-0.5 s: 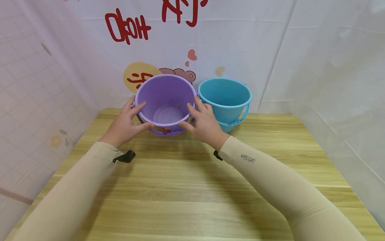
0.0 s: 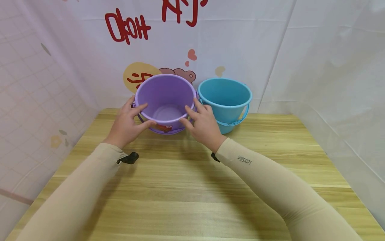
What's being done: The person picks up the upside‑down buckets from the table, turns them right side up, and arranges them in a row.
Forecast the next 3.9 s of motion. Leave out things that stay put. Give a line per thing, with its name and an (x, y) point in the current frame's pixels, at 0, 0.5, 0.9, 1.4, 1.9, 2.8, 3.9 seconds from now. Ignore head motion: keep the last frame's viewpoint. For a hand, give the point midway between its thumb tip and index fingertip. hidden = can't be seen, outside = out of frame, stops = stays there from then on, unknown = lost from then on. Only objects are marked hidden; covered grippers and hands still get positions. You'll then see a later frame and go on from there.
left hand: (151, 113) (152, 110) (150, 106) (153, 105) (158, 105) (159, 102) (161, 104)
right hand: (183, 113) (182, 112) (179, 109) (177, 107) (174, 112) (179, 110) (179, 105)

